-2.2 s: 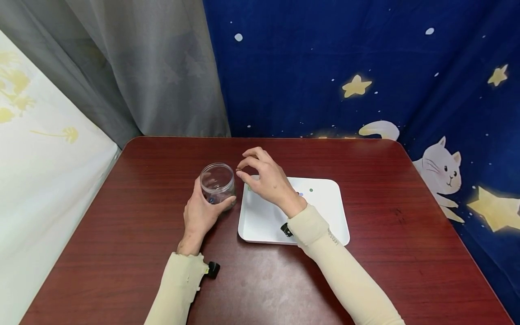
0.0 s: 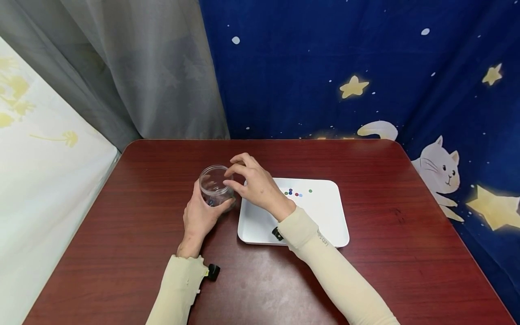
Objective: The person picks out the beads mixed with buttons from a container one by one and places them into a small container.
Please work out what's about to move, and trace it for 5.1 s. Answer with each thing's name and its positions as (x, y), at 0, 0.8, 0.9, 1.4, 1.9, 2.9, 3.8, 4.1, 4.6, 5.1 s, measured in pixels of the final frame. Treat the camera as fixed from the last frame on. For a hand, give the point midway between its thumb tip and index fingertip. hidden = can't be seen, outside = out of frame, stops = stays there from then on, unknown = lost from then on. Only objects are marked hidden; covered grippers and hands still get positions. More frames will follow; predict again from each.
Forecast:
right hand: (220, 180) (226, 177) (227, 177) (236, 176) (242, 177) (247, 183) (247, 186) (246, 188) stops

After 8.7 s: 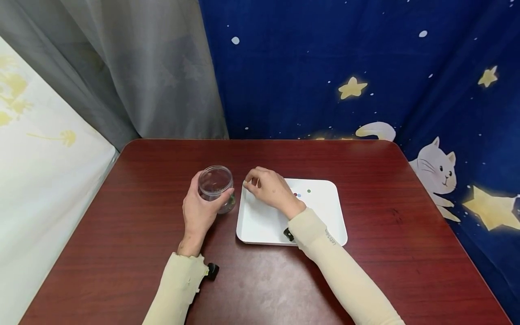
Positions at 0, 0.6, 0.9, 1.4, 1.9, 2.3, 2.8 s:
small light green bead: (245, 183) (243, 177) (241, 175) (237, 174) (233, 175) (230, 175) (226, 177)
right hand: (240, 185) (238, 179) (236, 178) (232, 177) (227, 177) (224, 177) (220, 179)

